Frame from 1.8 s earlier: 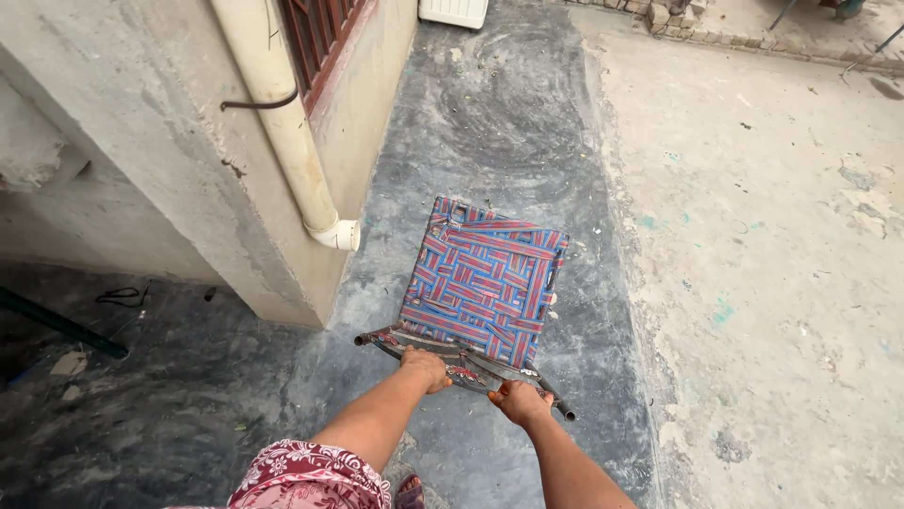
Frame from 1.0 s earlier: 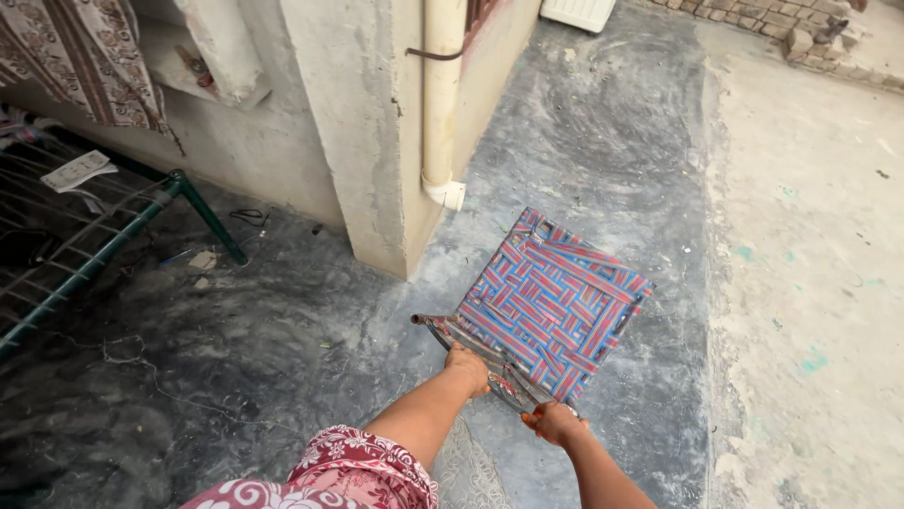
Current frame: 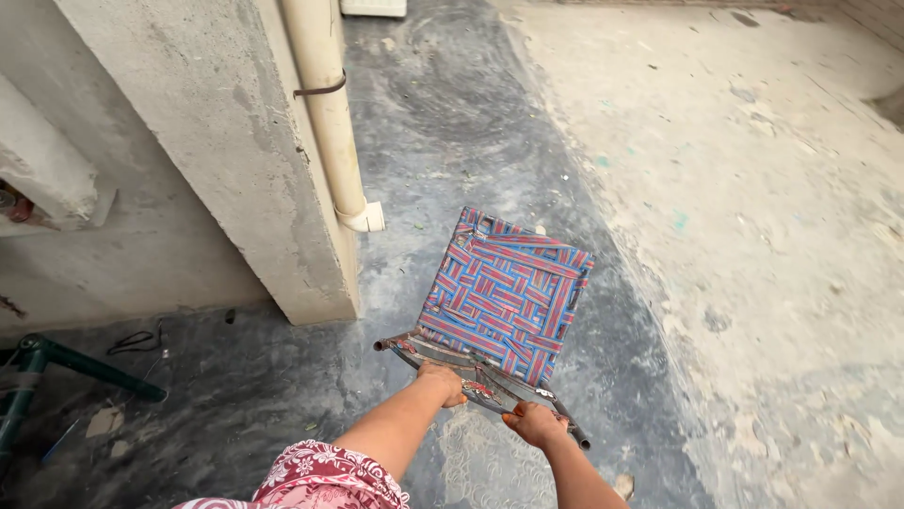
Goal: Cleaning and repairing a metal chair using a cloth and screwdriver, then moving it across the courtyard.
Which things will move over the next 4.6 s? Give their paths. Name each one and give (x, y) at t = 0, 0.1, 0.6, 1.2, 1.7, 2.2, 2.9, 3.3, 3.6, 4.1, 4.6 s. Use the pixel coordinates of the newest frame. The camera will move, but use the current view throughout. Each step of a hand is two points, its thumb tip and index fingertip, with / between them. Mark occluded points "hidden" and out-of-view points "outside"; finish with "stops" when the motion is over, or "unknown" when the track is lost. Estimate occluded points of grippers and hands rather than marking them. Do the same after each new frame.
metal chair with red and blue woven seat: (501, 311) (498, 316) (485, 352) (457, 397) (429, 434) (391, 473) outside outside outside outside outside
left hand: (466, 402)/(449, 388) (455, 412)/(441, 399) (434, 459)/(421, 439) outside/(372, 486) outside outside outside outside outside outside outside
right hand: (503, 418)/(516, 416) (497, 430)/(509, 425) (477, 481)/(490, 482) outside outside outside outside outside outside outside outside

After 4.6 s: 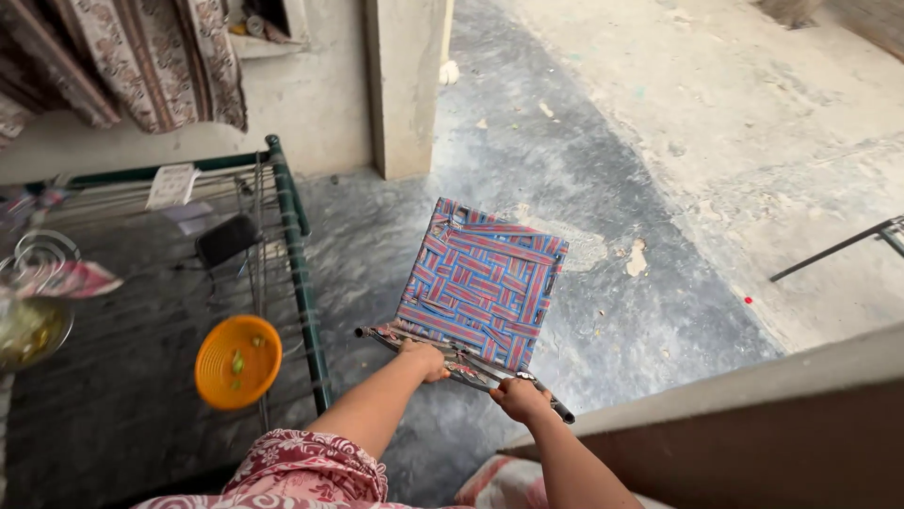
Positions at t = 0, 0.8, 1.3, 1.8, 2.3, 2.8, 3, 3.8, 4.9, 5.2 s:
metal chair with red and blue woven seat: (477, 297) (453, 348) (448, 385) (456, 394) (468, 387) (462, 377) (462, 377) (462, 377) hidden hidden
left hand: (449, 377)/(432, 368) (419, 443)/(402, 428) (398, 490)/(385, 472) (404, 485)/(395, 466) (412, 447)/(408, 407) (315, 458)/(304, 416) (254, 497)/(240, 454) outside outside outside
right hand: (492, 390)/(501, 394) (468, 462)/(479, 458) outside outside (479, 462)/(490, 456) (495, 411)/(524, 374) (439, 419)/(467, 373) outside outside outside

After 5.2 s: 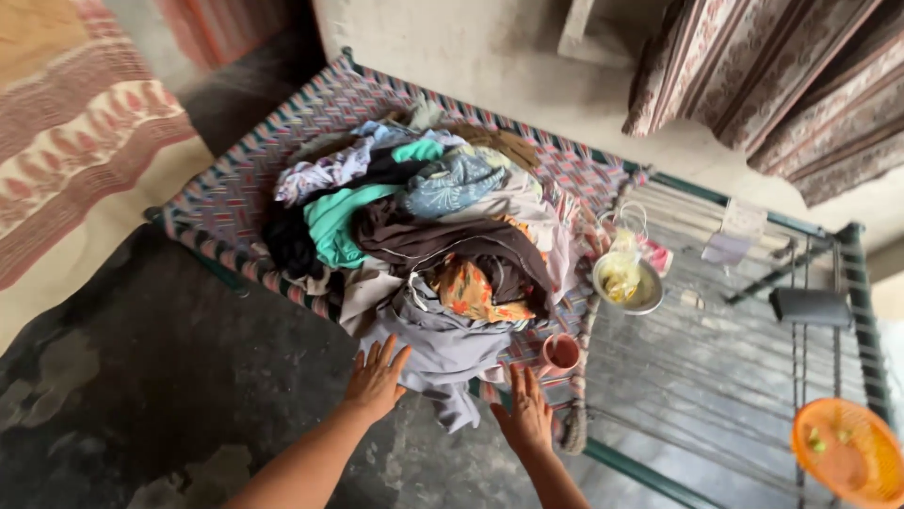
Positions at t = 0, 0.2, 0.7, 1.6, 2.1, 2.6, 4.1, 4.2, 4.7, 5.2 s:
green metal cot with patterned woven top: (523, 254) (523, 254) (523, 254) (502, 258) (496, 249) (502, 250) (533, 200) stops
left hand: (401, 390)/(407, 347) (394, 382)/(408, 337) (402, 375)/(411, 329) (403, 361)/(413, 324) (405, 364)/(415, 325) (404, 362)/(418, 324) (405, 438)/(423, 394) (420, 458)/(442, 416) outside outside
right hand: (492, 406)/(516, 362) (475, 400)/(504, 359) (451, 396)/(482, 352) (450, 391)/(471, 356) (456, 392)/(475, 355) (458, 392)/(475, 352) (449, 462)/(476, 431) (463, 490)/(492, 458) outside outside

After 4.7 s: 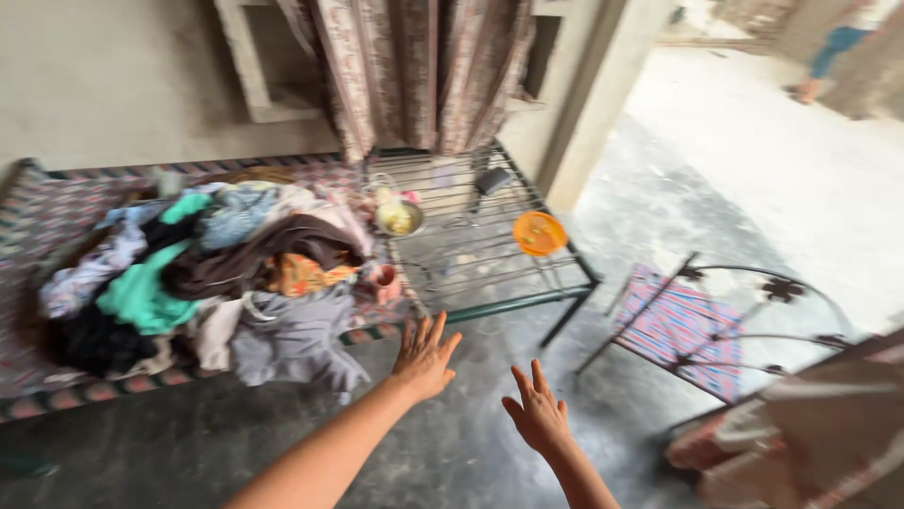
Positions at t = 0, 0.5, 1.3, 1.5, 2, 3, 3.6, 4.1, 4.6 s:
metal chair with red and blue woven seat: (685, 334) (685, 334) (685, 334) (685, 334) (685, 334) (677, 338) (662, 365) (654, 387) (683, 459)
left hand: (451, 375)/(458, 333) (575, 336)/(587, 300) (676, 287)/(692, 263) (702, 283)/(713, 259) (730, 287)/(732, 263) (730, 337)/(708, 337) (688, 377)/(664, 373) (674, 424)/(648, 417) (716, 489)/(686, 475)
right hand: (505, 401)/(516, 367) (623, 363)/(637, 334) (749, 325)/(768, 309) (772, 309)/(790, 294) (784, 309)/(800, 294) (790, 355)/(791, 366) (750, 408)/(754, 423) (739, 458)/(743, 475) outside

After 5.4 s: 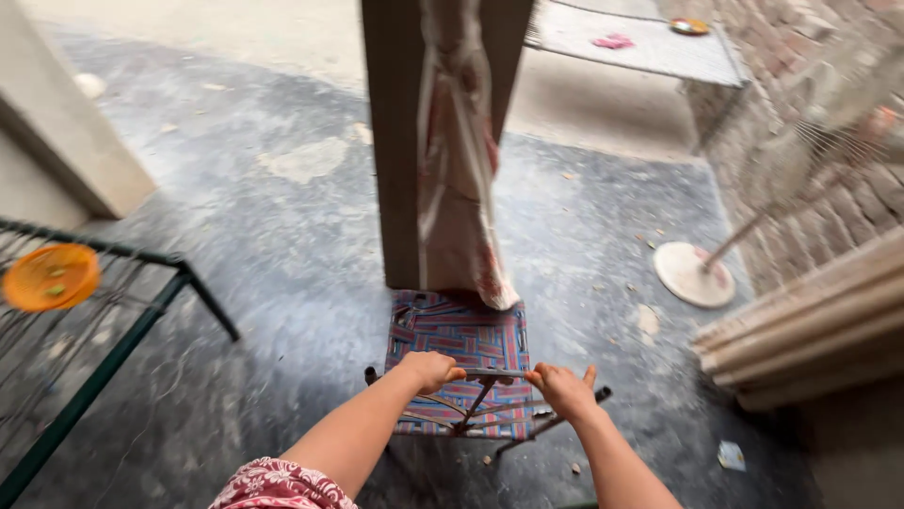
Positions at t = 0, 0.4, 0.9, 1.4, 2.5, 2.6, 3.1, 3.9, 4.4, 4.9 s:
metal chair with red and blue woven seat: (459, 368) (492, 343) (534, 330) (581, 330) (571, 329) (571, 329) (565, 346) (643, 370) (712, 403) (772, 423)
left hand: (465, 374)/(448, 377) (557, 369)/(529, 373) (660, 356)/(635, 366) (743, 342)/(726, 358) (529, 284)/(556, 279) (523, 287)/(549, 283) (518, 308)/(537, 309) (574, 344)/(598, 343) (633, 380)/(659, 381) (682, 397)/(709, 397)
right hand: (529, 371)/(536, 375) (604, 366)/(618, 357) (593, 380)/(619, 376) (718, 397)/(733, 398) (524, 321)/(561, 322) (511, 321)/(548, 323) (487, 356)/(522, 356) (571, 398)/(600, 400) (642, 433)/(671, 445) (692, 450)/(724, 462)

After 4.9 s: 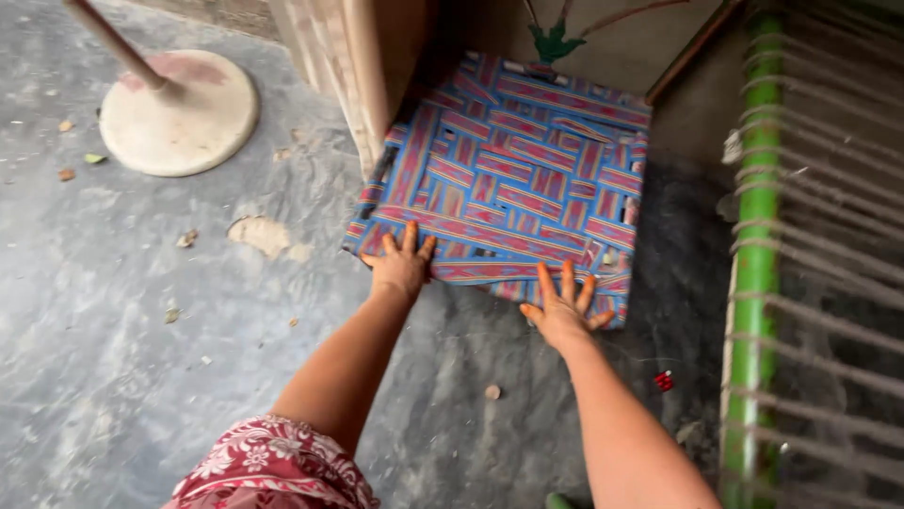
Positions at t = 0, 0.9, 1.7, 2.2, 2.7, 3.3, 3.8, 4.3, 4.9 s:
metal chair with red and blue woven seat: (511, 184) (540, 71) outside outside outside outside outside hidden hidden
left hand: (429, 281)/(434, 235) (462, 208)/(466, 164) (472, 250)/(495, 188) (494, 242)/(541, 140) unknown
right hand: (521, 311)/(541, 267) (551, 218)/(565, 179) (538, 255)/(559, 206) (616, 244)/(632, 200) outside outside unknown

